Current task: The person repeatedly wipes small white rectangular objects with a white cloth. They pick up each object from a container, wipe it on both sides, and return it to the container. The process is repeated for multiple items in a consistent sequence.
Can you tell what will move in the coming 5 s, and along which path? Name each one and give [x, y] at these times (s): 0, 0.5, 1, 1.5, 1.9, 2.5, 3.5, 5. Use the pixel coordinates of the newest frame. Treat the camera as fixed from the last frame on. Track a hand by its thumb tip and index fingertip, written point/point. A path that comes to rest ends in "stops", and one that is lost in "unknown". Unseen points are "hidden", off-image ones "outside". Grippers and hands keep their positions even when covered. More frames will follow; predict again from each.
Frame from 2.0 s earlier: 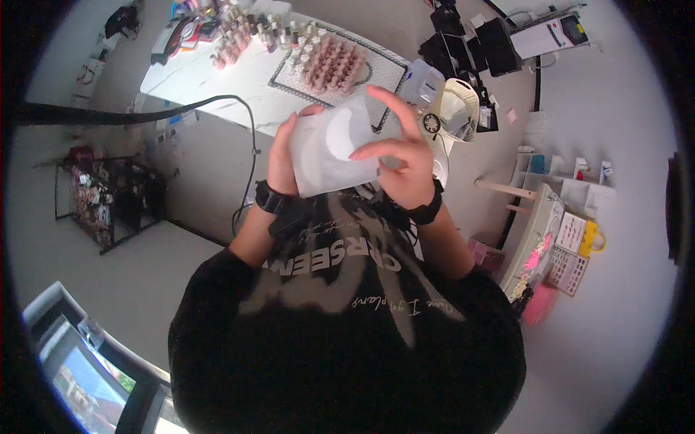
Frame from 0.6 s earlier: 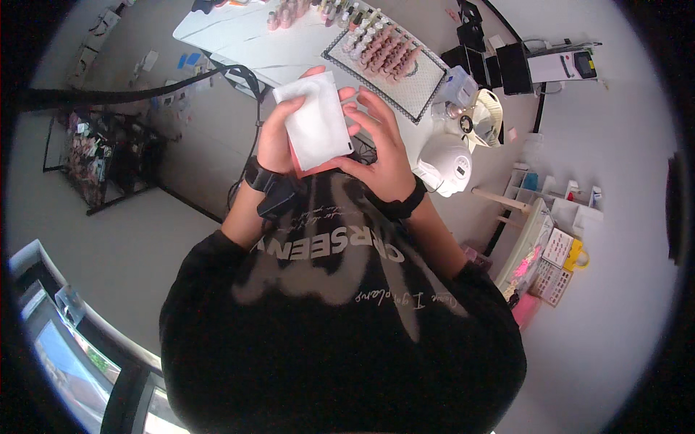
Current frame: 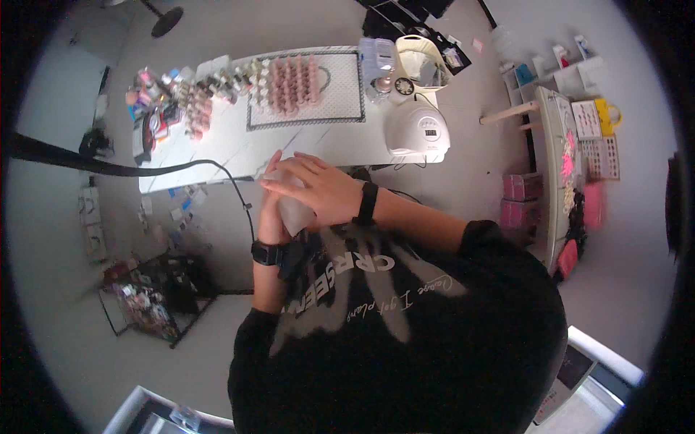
stack of white eye pad packets: [291, 202] [338, 147] [369, 139] [352, 138] [339, 140] [375, 122] [369, 104] [367, 126]
white eye pad packet: hidden hidden hidden hidden [411, 64] [408, 81] [379, 97] hidden
left hand: [281, 181]/[280, 154] [335, 136]/[335, 116] [371, 127]/[366, 117] [349, 127]/[341, 116] [333, 126]/[328, 118] [340, 98]/[362, 94] [346, 85]/[341, 75] [353, 110]/[346, 101]
right hand: [307, 223]/[266, 183] [390, 103]/[391, 82] [405, 83]/[400, 72] [399, 80]/[400, 81] [414, 63]/[411, 57] [398, 74]/[389, 62] [406, 100]/[397, 88] [413, 73]/[411, 70]

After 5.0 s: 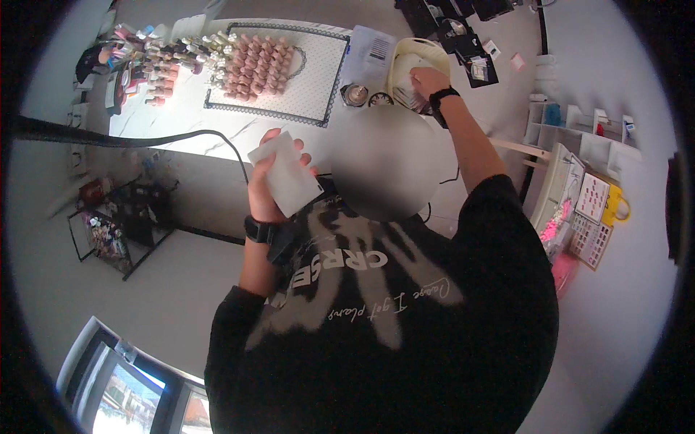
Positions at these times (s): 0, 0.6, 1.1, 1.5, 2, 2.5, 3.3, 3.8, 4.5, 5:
stack of white eye pad packets: [288, 175] [301, 169] [304, 170] [301, 166] [301, 167] [291, 183] [298, 184] [262, 193] [194, 220] [185, 221]
white eye pad packet: [415, 78] [376, 73] [309, 161] [303, 163] hidden hidden hidden hidden hidden hidden
white eye pad packet: hidden hidden hidden hidden hidden [413, 70] [401, 99] [244, 201] [195, 220] hidden
left hand: [271, 156]/[279, 131] [281, 145]/[296, 118] [272, 132]/[298, 110] [239, 143]/[296, 107] [271, 142]/[286, 121] [256, 158]/[272, 153] [271, 156]/[287, 143] [223, 150]/[256, 139] [178, 197]/[187, 174] [157, 216]/[175, 178]
right hand: [413, 81]/[413, 76] [399, 80]/[395, 66] [328, 164]/[321, 160] [335, 192]/[308, 145] [376, 135]/[371, 102] [399, 89]/[393, 73] [421, 77]/[419, 58] [290, 205]/[271, 206] [225, 254]/[203, 244] [216, 243]/[193, 226]

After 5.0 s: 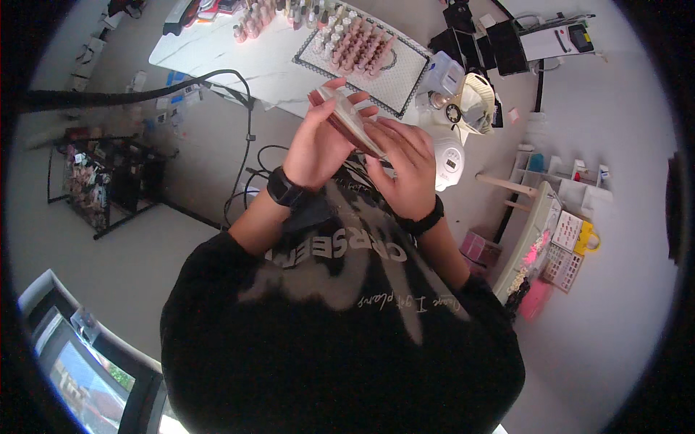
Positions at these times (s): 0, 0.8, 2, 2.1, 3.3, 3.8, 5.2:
stack of white eye pad packets: [350, 122] [346, 137] [330, 123] [329, 116] [387, 127] [401, 134] [383, 141]
left hand: [327, 97]/[345, 80] [319, 124]/[326, 109] [303, 125]/[301, 96] [299, 122]/[295, 92] [393, 111]/[382, 86] [402, 120]/[394, 101] [372, 113]/[397, 100]
right hand: [371, 158]/[372, 125] [350, 148]/[347, 137] [344, 129]/[336, 114] [344, 128]/[341, 106] [460, 111]/[460, 106] [449, 103]/[446, 100] [482, 99]/[480, 93]

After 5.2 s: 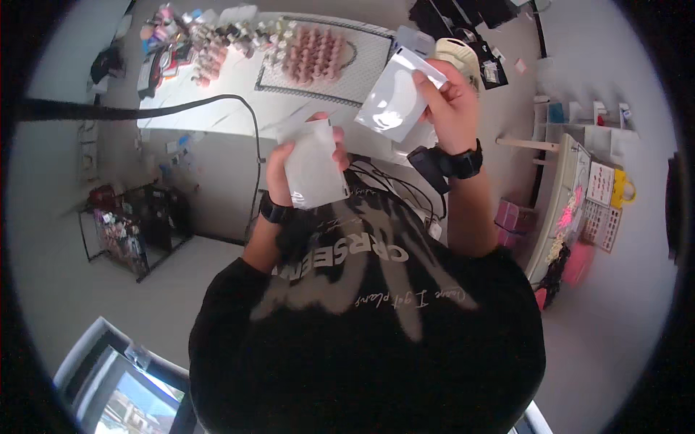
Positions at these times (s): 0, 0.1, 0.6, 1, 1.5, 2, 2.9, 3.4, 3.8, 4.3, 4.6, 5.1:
stack of white eye pad packets: [314, 165] [298, 172] [273, 180] [250, 193] [250, 181] [313, 155] [377, 130] [390, 130] [379, 128] [313, 145] [273, 157] [242, 178]
white eye pad packet: [399, 95] [366, 115] [296, 175] [252, 190] hidden hidden hidden hidden hidden hidden hidden hidden
white eye pad packet: hidden hidden hidden hidden hidden hidden [439, 72] [442, 73] [446, 72] [340, 91] [281, 136] [241, 174]
left hand: [288, 145]/[324, 114] [270, 151]/[306, 118] [245, 149]/[277, 127] [228, 156]/[262, 133] [226, 158]/[246, 130] [293, 130]/[312, 114] [375, 113]/[375, 101] [386, 110]/[385, 102] [372, 104]/[374, 97] [285, 114]/[307, 107] [241, 133]/[269, 121] [208, 154]/[231, 130]
right hand: [418, 77]/[418, 69] [381, 92]/[383, 85] [309, 185]/[300, 183] [265, 220]/[235, 198] [282, 210]/[260, 189] [340, 186]/[327, 169] [437, 81]/[436, 68] [441, 79]/[439, 78] [458, 70]/[458, 62] [369, 92]/[364, 75] [298, 157]/[294, 152] [258, 196]/[235, 190]

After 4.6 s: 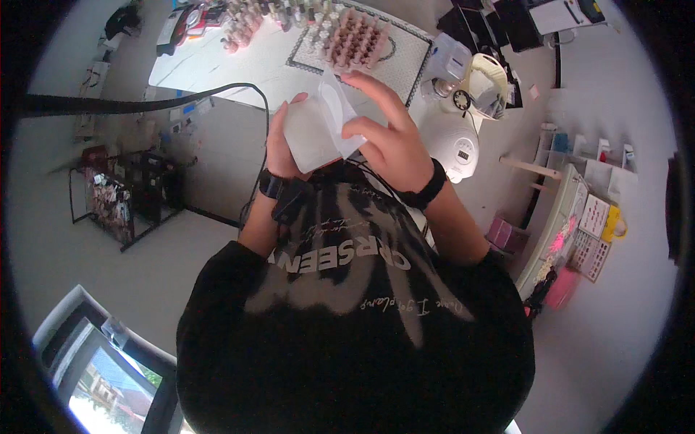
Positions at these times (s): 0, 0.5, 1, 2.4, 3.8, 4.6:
stack of white eye pad packets: [311, 135] [278, 150] [284, 139] [404, 130] [383, 143] [305, 167]
white eye pad packet: [340, 112] [279, 145] hidden hidden hidden hidden
white eye pad packet: hidden hidden hidden [467, 87] [493, 81] [306, 161]
left hand: [282, 102]/[312, 96] [242, 117]/[271, 97] [256, 110]/[279, 93] [401, 99]/[399, 102] [376, 107]/[384, 111] [265, 124]/[314, 110]
right hand: [354, 138]/[353, 132] [295, 173]/[271, 161] [311, 175]/[297, 150] [466, 97]/[470, 84] [509, 83]/[500, 80] [304, 148]/[312, 126]

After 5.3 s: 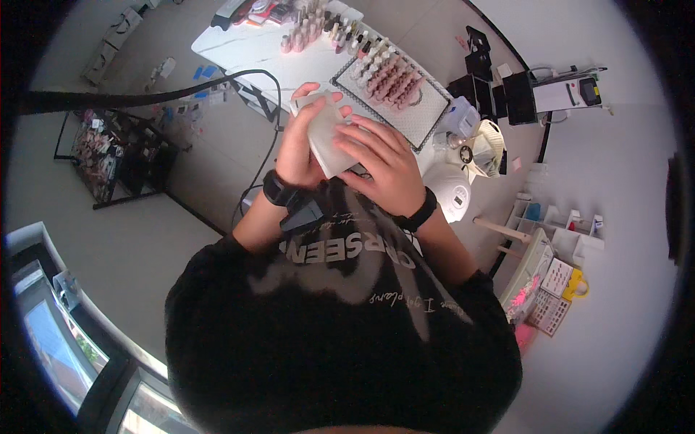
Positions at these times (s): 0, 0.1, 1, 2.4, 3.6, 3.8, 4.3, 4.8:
stack of white eye pad packets: [329, 136] [332, 132] [367, 140] [419, 151] [453, 147] [461, 146] [427, 149] [442, 168]
left hand: [317, 102]/[317, 87] [320, 98]/[319, 81] [337, 121]/[346, 106] [409, 132]/[404, 122] [448, 130]/[442, 125] [458, 128]/[452, 121] [433, 131]/[433, 127] [446, 149]/[444, 143]
right hand: [348, 172]/[342, 139] [353, 166]/[348, 135] [361, 155]/[368, 127] [418, 179]/[416, 166] [450, 183]/[450, 171] [456, 181]/[457, 168] [476, 155]/[480, 148] [465, 148]/[463, 146]

